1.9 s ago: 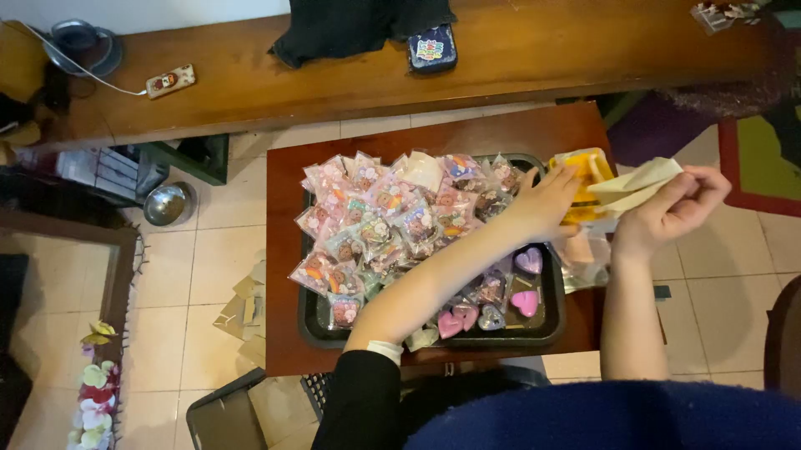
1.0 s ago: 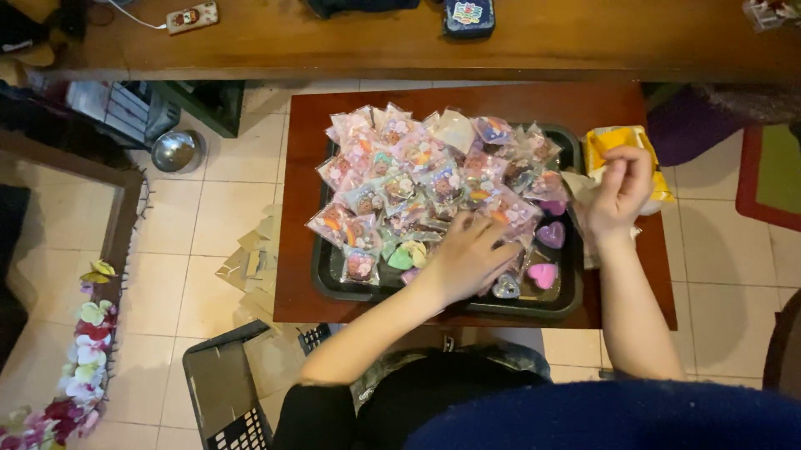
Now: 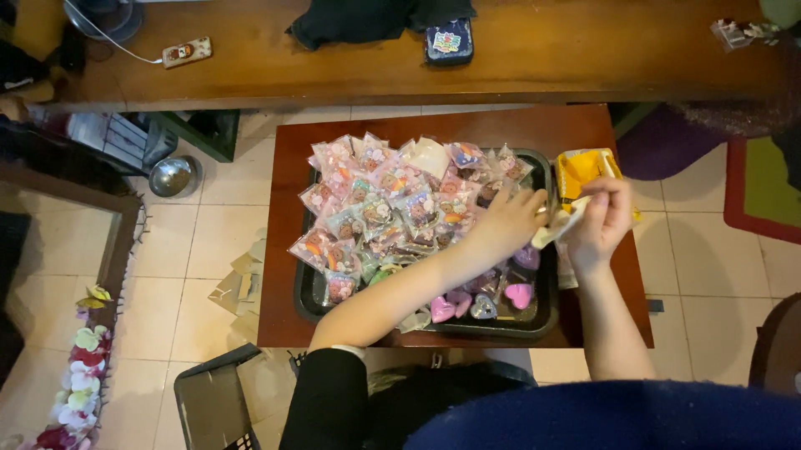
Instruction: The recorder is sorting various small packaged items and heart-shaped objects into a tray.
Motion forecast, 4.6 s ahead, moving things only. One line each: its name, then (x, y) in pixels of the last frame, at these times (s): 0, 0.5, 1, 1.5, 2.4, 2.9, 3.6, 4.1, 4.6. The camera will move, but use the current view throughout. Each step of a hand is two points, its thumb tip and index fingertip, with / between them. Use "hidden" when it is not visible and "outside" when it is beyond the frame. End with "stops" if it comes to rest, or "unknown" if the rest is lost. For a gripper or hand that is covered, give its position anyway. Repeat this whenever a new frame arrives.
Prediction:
beige tissue: (561, 222) (532, 199) (488, 198) (479, 217) (489, 215) (491, 219) (493, 216) (472, 234) (471, 222)
purple heart-shaped candle: (488, 198) (467, 182) (468, 199) (464, 206) (469, 199) (474, 227) (473, 211) hidden hidden
left hand: (533, 227)/(540, 212) (468, 194)/(464, 170) (473, 224)/(468, 188) (468, 222)/(469, 186) (461, 208)/(465, 199) (473, 226)/(473, 213) (473, 227)/(469, 205) (467, 214)/(474, 207) (468, 218)/(474, 200)
right hand: (600, 195)/(592, 189) (559, 176)/(571, 169) (487, 208)/(487, 178) (482, 197)/(474, 176) (485, 221)/(484, 195) (485, 221)/(500, 210) (485, 211)/(472, 198) (462, 234)/(464, 211) (476, 217)/(470, 192)

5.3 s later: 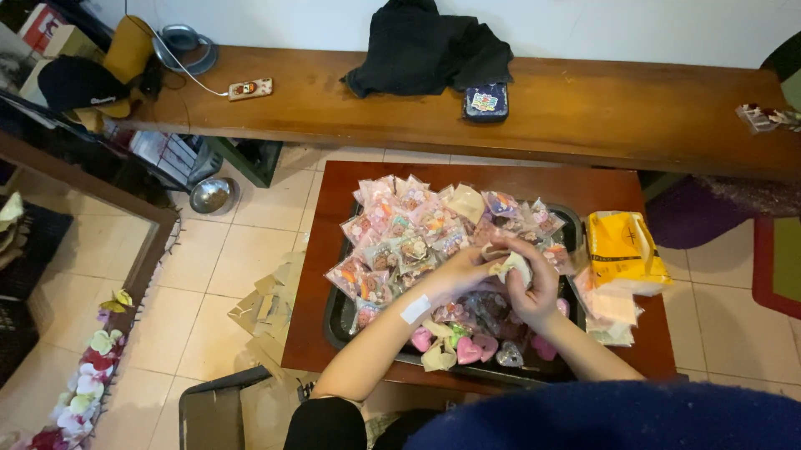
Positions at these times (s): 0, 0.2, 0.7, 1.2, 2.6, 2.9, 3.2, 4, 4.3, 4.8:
beige tissue: (513, 265) (513, 266) (506, 253) (512, 261) (504, 256) (509, 260) (516, 261) (577, 238) (572, 240) (573, 256)
purple heart-shaped candle: hidden hidden (501, 247) (505, 256) hidden hidden (503, 243) (505, 226) (508, 229) (513, 237)
left hand: (505, 263)/(515, 258) (508, 267)/(516, 265) (498, 254)/(501, 234) (501, 266)/(504, 245) (501, 260)/(501, 240) (501, 262)/(503, 244) (497, 252)/(493, 226) (509, 243)/(494, 217) (511, 246)/(497, 220) (517, 255)/(503, 226)
right hand: (513, 269)/(508, 242) (515, 270)/(516, 248) (512, 257)/(506, 229) (506, 266)/(506, 234) (519, 263)/(504, 248) (520, 262)/(506, 247) (523, 249)/(512, 232) (572, 242)/(576, 239) (572, 235)/(571, 229) (576, 232)/(574, 226)

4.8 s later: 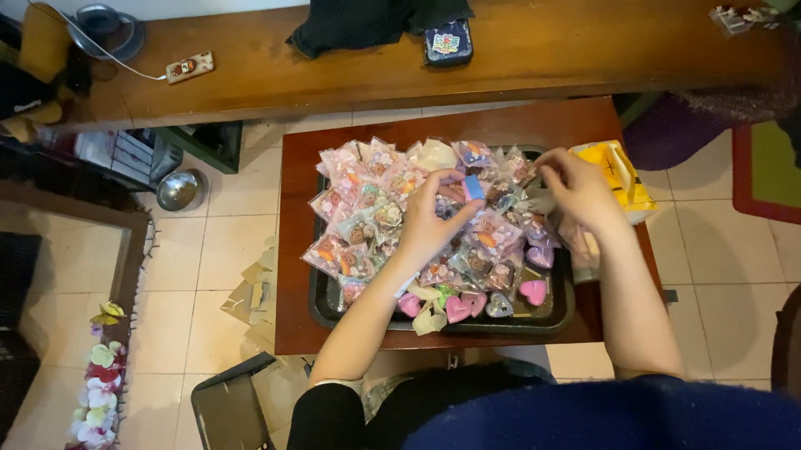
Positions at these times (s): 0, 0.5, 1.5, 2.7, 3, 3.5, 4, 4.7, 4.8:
purple heart-shaped candle: (473, 189) (476, 195) (491, 200) hidden hidden (598, 173) (566, 125) (426, 151) (432, 158)
small printed clear bag: hidden hidden hidden (611, 254) (663, 256) (698, 249) (682, 167) (517, 167) (519, 172)
clear pack of pink bags: (581, 244) (581, 244) (581, 244) (581, 244) (600, 237) (627, 226) (638, 213) (460, 227) (465, 232)
left hand: (480, 207)/(461, 178) (483, 213)/(464, 180) (496, 220)/(485, 187) (606, 195)/(600, 176) (601, 195)/(598, 170) (602, 181)/(592, 164) (568, 128)/(557, 103) (432, 159)/(410, 143) (439, 162)/(416, 144)
right hand: (542, 171)/(540, 164) (594, 229)/(598, 214) (581, 249)/(580, 239) (628, 250)/(634, 247) (682, 263)/(696, 261) (725, 266)/(735, 260) (708, 165)/(713, 159) (536, 150)/(535, 145) (537, 151)/(538, 144)

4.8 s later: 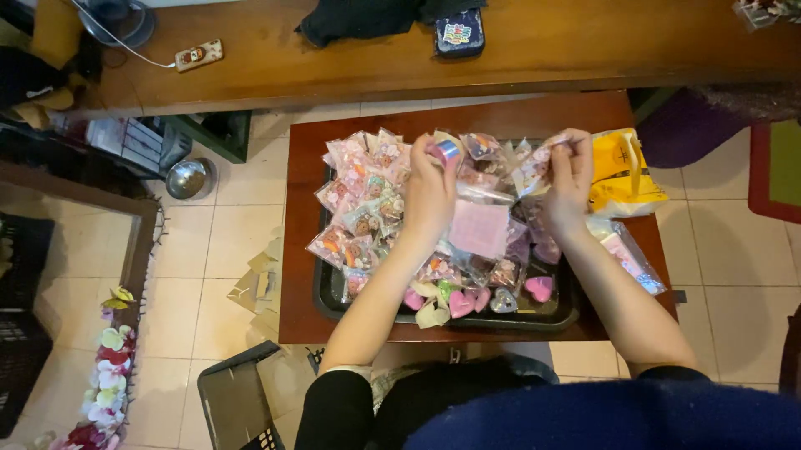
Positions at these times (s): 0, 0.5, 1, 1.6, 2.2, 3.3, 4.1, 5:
purple heart-shaped candle: (447, 151) (467, 163) (498, 196) (484, 173) (498, 180) (517, 170) (512, 185) (487, 194)
small printed clear bag: (534, 167) (507, 166) (565, 129) (502, 152) (496, 161) (491, 182) stops
left hand: (453, 155)/(430, 136) (467, 169)/(456, 151) (499, 198)/(493, 184) (481, 193)/(479, 160) (484, 194)/(482, 166) (482, 191)/(474, 176) (487, 200)/(478, 181) (472, 182)/(472, 170)
right hand: (554, 146)/(556, 140) (530, 152)/(530, 143) (577, 133)/(585, 125) (514, 164)/(529, 145) (489, 190)/(495, 163) (529, 159)/(503, 155) (521, 172)/(500, 169) (495, 203)/(482, 179)

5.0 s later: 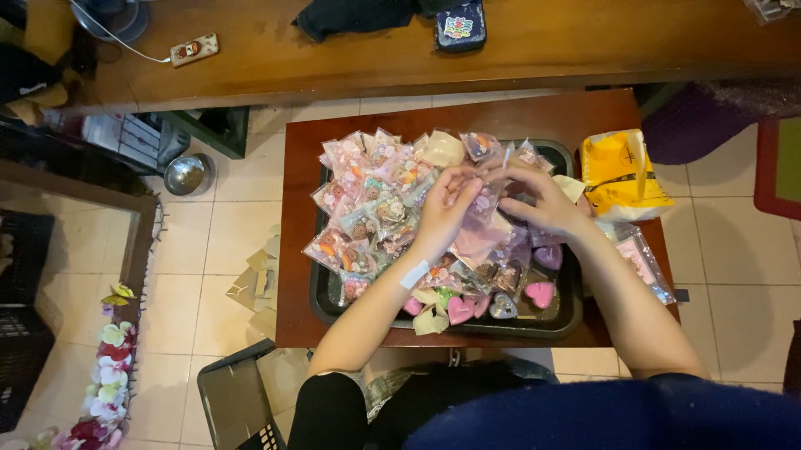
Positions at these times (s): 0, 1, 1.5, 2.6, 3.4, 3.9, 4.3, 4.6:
right hand: (498, 205)/(486, 181) (509, 175)/(507, 170) (516, 164)/(520, 166) (509, 171)/(514, 165) (507, 175)/(504, 159) (506, 174)/(510, 167) (507, 172)/(509, 162) (506, 173)/(509, 152)

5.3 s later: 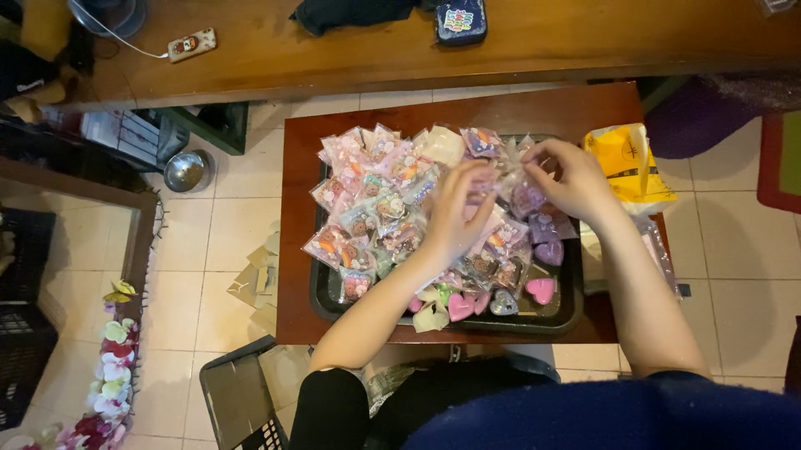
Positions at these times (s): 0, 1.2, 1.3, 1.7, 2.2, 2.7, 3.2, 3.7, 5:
clear pack of pink bags: hidden (459, 209) (484, 226) (484, 226) (484, 226) (484, 226) (484, 226) (484, 226) (486, 246)
clear pack of cartoon-printed bags: (648, 252) (648, 252) (648, 252) (643, 257) (614, 248) (606, 248) stops
yellow tissue pack: (626, 167) (626, 167) (626, 167) (626, 167) (626, 167) (626, 167) (641, 172) (631, 185) (641, 190)
left hand: (492, 194)/(486, 163) (521, 235)/(521, 225) (531, 245)/(535, 232) (639, 284)/(635, 274) (593, 259)/(580, 255) (584, 258)/(584, 241) (583, 260)/(585, 235) (578, 244)/(587, 224) (486, 257)/(474, 216)
right hand: (527, 165)/(530, 158) (523, 159)/(521, 167) (540, 153)/(530, 166) (498, 160)/(503, 163) (498, 241)/(501, 203) (628, 191)/(643, 154) (668, 175)/(674, 170) (635, 182)/(644, 162) (502, 218)/(491, 214)

